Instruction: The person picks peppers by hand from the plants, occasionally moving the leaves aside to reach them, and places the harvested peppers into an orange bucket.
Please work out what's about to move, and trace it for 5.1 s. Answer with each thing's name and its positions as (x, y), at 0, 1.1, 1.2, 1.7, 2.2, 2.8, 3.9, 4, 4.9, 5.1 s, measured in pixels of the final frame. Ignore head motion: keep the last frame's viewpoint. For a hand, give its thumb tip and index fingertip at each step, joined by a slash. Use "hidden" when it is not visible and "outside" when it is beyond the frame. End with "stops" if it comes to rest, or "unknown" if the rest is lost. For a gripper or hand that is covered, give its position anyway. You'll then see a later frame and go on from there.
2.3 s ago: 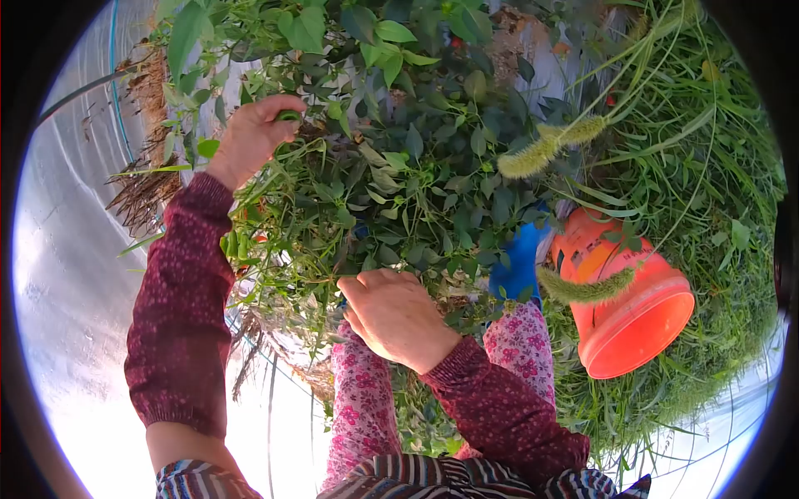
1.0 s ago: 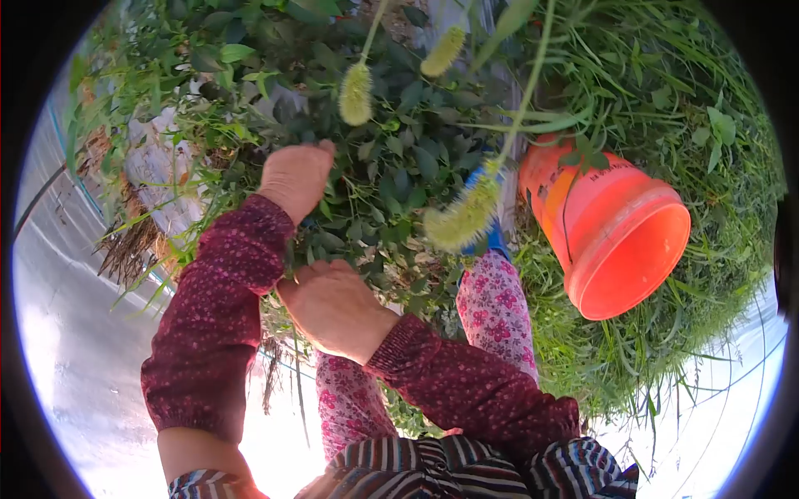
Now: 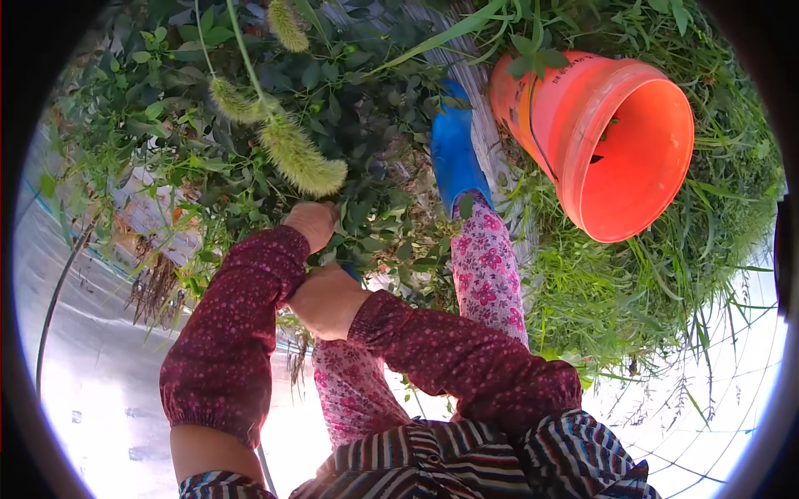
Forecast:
orange bucket: (597, 143) (607, 140) (625, 136) (684, 60) hidden hidden hidden hidden hidden hidden
left hand: (324, 225)/(334, 205) (641, 237)/(645, 178) (688, 244)/(704, 175) (419, 213)/(420, 190) (418, 275)/(418, 269) unknown
right hand: (311, 317)/(303, 309) (580, 210)/(574, 198) (594, 210)/(588, 194) (725, 259)/(707, 212) unknown

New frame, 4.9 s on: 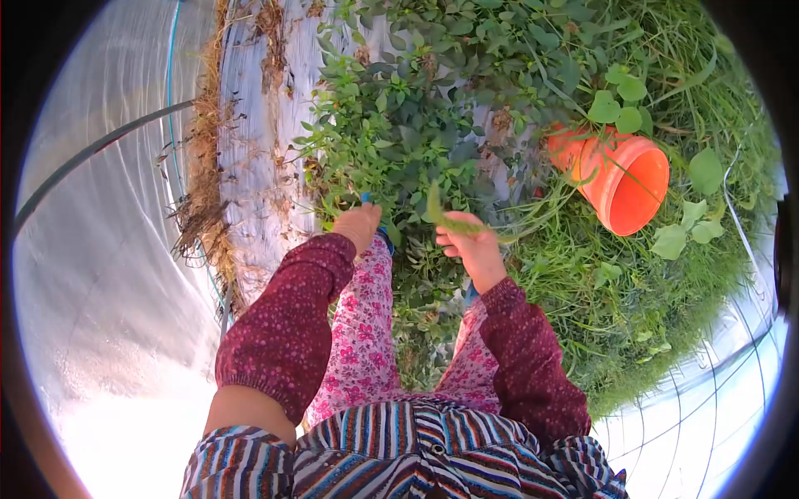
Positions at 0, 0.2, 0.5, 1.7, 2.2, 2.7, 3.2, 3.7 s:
left hand: (363, 231)/(373, 216) (368, 233)/(373, 226) (345, 236)/(352, 226) (375, 177)/(383, 164) (372, 182)/(380, 177) (379, 192)/(389, 181) (351, 195)/(360, 186) (352, 199)/(362, 187)
right hand: (450, 229)/(446, 219) (437, 167)/(447, 145) (421, 166)/(431, 144) (470, 174)/(462, 172) (395, 187)/(392, 178) (397, 215)/(394, 220) (423, 150)/(417, 139) (420, 182)/(413, 170)

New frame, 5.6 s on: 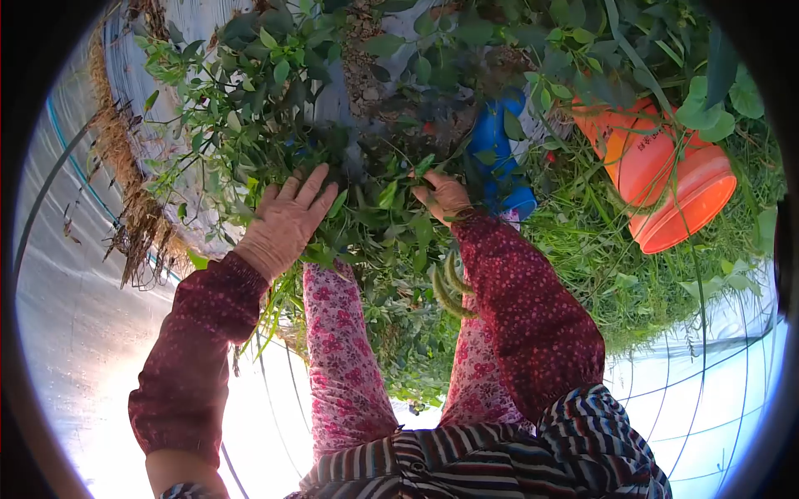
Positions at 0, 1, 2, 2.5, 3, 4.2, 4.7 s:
left hand: (304, 218)/(331, 185) (402, 232)/(396, 216) (417, 188)/(418, 180) (416, 185)/(417, 184) (437, 203)/(425, 161) (221, 233)/(225, 226) (141, 185)/(148, 168)
right hand: (412, 194)/(414, 174) (416, 189)/(412, 179) (418, 194)/(411, 176) (414, 191)/(409, 180) (476, 172)/(461, 159) (340, 230)/(324, 209) (326, 238)/(313, 213)

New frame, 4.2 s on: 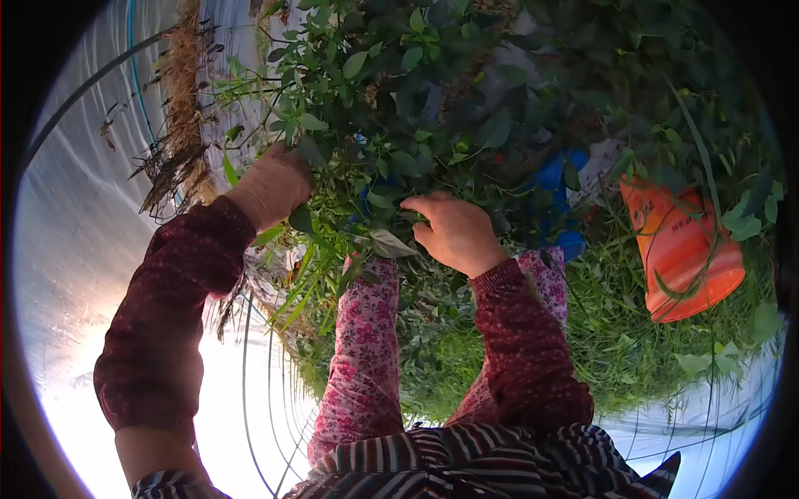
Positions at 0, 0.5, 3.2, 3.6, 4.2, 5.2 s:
left hand: (290, 190)/(296, 186) (230, 106)/(244, 92) unknown

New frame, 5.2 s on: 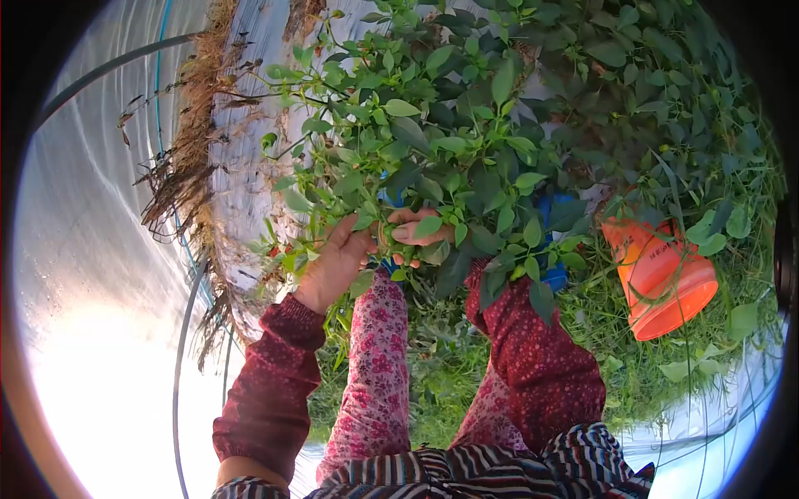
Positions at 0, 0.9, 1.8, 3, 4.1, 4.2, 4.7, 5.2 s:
handful of green peppers: hidden (528, 330) (664, 322) hidden hidden hidden hidden hidden
left hand: (364, 230)/(372, 226) (403, 215)/(402, 206) (622, 275)/(620, 266) (393, 183)/(397, 169) (400, 159)/(403, 147) (395, 159)/(405, 149) (372, 157)/(381, 149) (382, 157)/(386, 149)
right hand: (399, 234)/(374, 224) (533, 318)/(513, 318) (672, 320)/(667, 311) (611, 258)/(596, 244) (412, 192)/(416, 175) (411, 196)/(415, 175) (451, 201)/(446, 197) (432, 172)/(440, 173)

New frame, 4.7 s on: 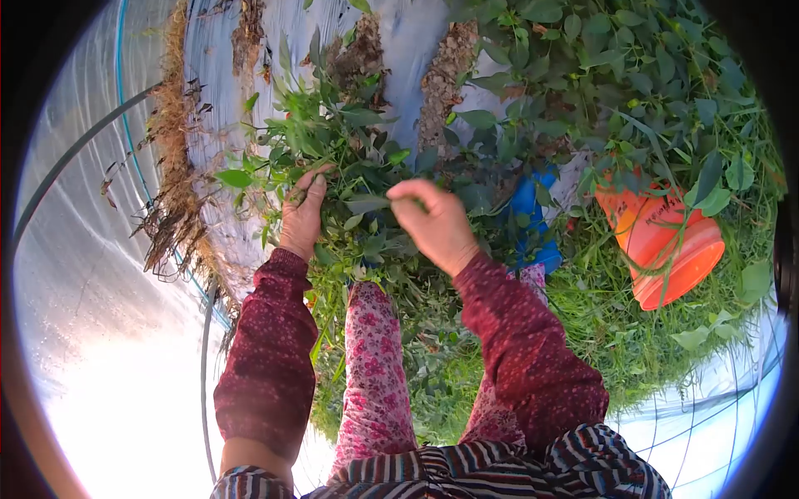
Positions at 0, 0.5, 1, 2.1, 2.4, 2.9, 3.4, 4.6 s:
handful of green peppers: hidden hidden (430, 174) hidden hidden hidden (437, 266) (574, 264)
red pepper: (296, 118) (296, 118) (296, 118) (296, 118) (296, 118) (304, 161) hidden hidden
left hand: (321, 178)/(330, 167) (328, 176)/(334, 166) (366, 194)/(365, 173) (394, 240)/(393, 222) (306, 229)/(313, 210) (316, 162)/(307, 146) (310, 159)/(308, 149) (482, 86)/(481, 75)
right hand: (397, 208)/(395, 204) (381, 179)/(391, 178) (426, 144)/(414, 152) (327, 198)/(304, 176) (340, 196)/(318, 177) (342, 207)/(332, 187) (427, 230)/(414, 211) (583, 212)/(574, 206)

